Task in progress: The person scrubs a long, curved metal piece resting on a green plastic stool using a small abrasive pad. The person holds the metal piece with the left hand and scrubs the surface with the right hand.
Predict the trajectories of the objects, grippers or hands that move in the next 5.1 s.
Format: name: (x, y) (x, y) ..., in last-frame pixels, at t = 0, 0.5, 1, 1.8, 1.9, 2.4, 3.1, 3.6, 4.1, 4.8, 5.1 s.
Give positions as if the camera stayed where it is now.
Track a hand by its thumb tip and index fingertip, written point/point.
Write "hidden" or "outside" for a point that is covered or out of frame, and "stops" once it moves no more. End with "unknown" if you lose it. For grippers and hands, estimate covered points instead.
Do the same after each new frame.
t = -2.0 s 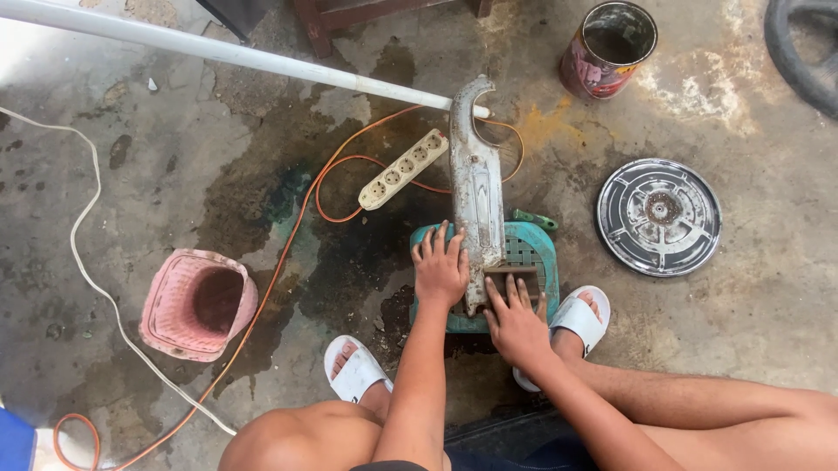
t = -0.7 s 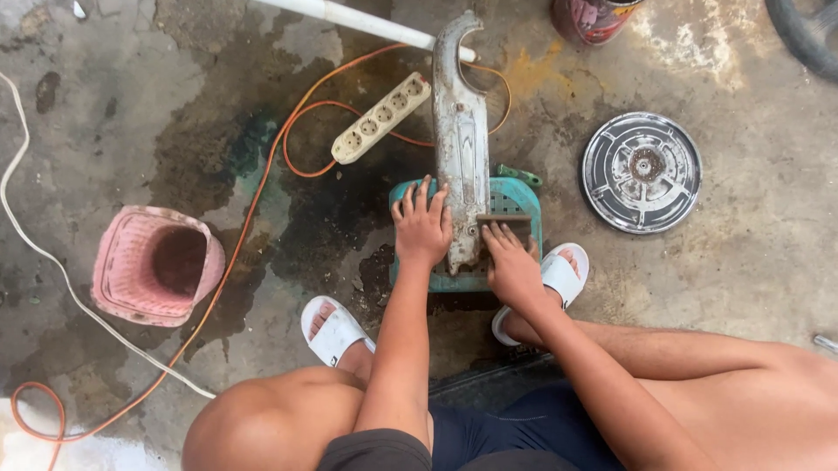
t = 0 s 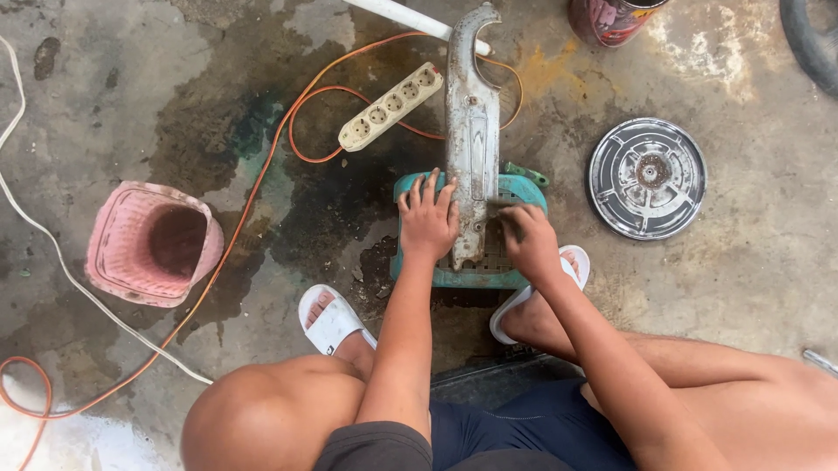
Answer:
small brown abrasive pad: (505, 212) (487, 210) (486, 210) (488, 211) (485, 211) (495, 211) stops
right hand: (504, 224)/(499, 214) (483, 236)/(478, 235) (484, 236)/(481, 236) (486, 239)/(480, 238) (484, 239)/(480, 239) (484, 235)/(481, 233) (484, 233)/(481, 232) (484, 238)/(478, 236) (480, 238)/(479, 239) (481, 236)/(479, 237) (486, 233)/(481, 233)

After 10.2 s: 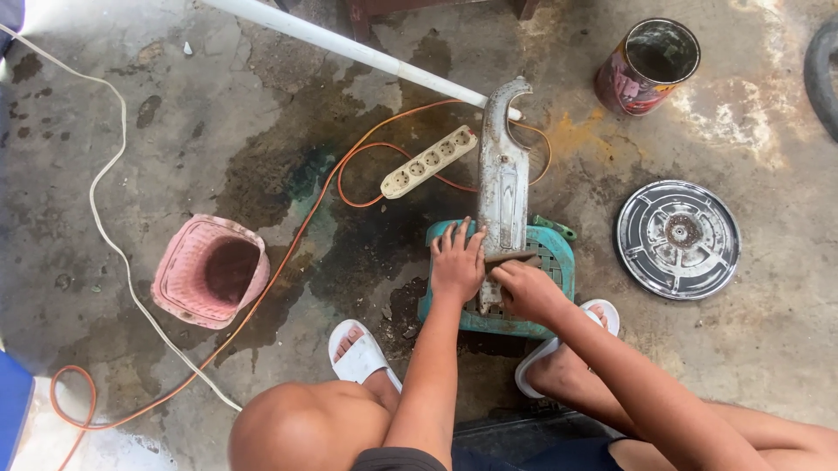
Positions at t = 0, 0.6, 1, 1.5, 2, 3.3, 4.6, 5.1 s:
small brown abrasive pad: (511, 260) (514, 265) (512, 263) (515, 264) (516, 260) (517, 263) (537, 257) (523, 266)
right hand: (507, 283)/(498, 276) (502, 288)/(498, 286) (502, 290)/(502, 289) (508, 284)/(496, 277) (509, 279)/(500, 272) (509, 277)/(502, 275) (539, 269)/(536, 258) (516, 281)/(511, 274)

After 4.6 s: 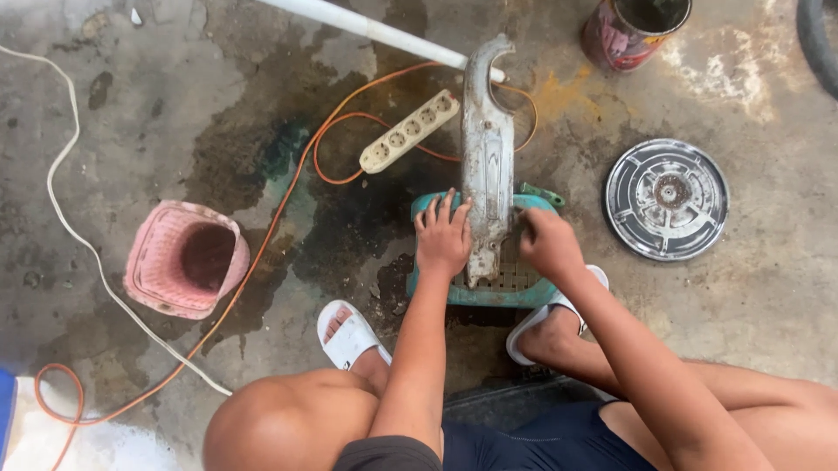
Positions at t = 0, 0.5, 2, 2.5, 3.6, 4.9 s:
small brown abrasive pad: (524, 222) (509, 234) (503, 233) (503, 234) (507, 234) (503, 244)
right hand: (526, 236)/(523, 224) (503, 249)/(498, 242) (496, 255)/(494, 248) (496, 254)/(491, 248) (495, 253)/(492, 249) (496, 268)/(489, 261)

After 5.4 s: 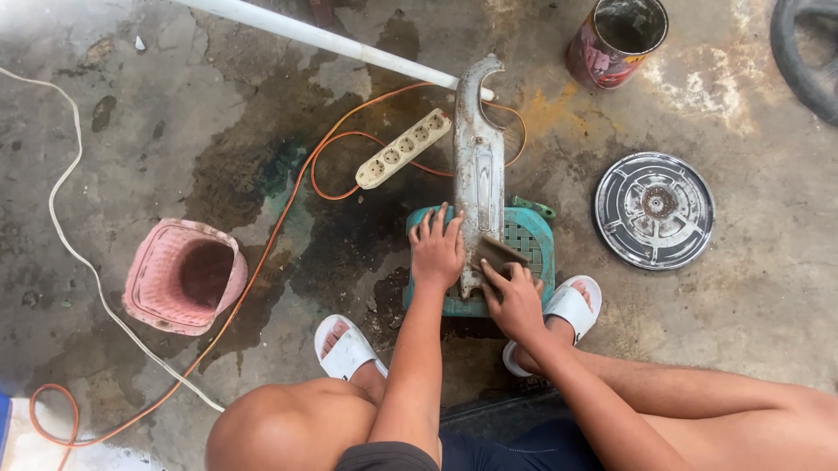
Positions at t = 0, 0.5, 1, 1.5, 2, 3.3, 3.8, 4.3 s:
small brown abrasive pad: (499, 255) (498, 252) (497, 256) (493, 259) (493, 259) (492, 286) (492, 256) (488, 260)
right hand: (484, 287)/(481, 262) (485, 284)/(478, 257) (496, 280)/(481, 262) (498, 282)/(483, 265) (496, 284)/(482, 265) (490, 304)/(491, 295) (488, 266)/(492, 261) (489, 271)/(490, 265)

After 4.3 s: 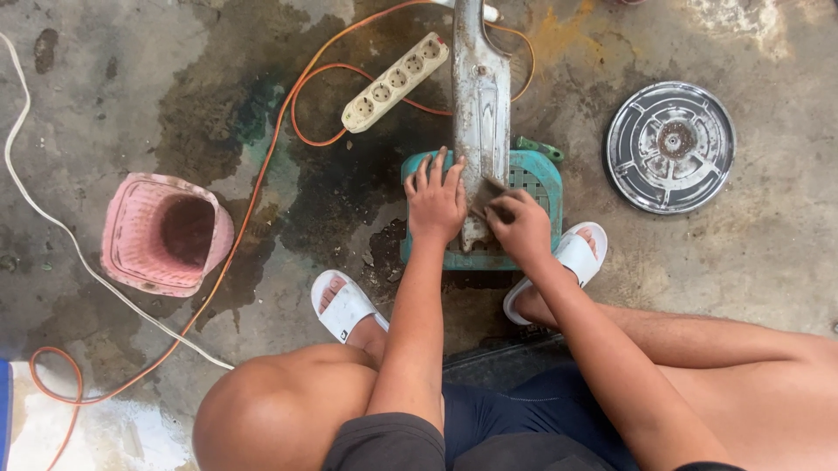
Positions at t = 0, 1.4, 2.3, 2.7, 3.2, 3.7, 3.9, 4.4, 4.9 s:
right hand: (489, 211)/(490, 205) (484, 210)/(486, 207) (480, 204)/(488, 198) (483, 212)/(505, 206) (481, 204)/(502, 201) (479, 196)/(496, 196) (480, 204)/(499, 201) (486, 205)/(498, 210) (479, 201)/(494, 202)

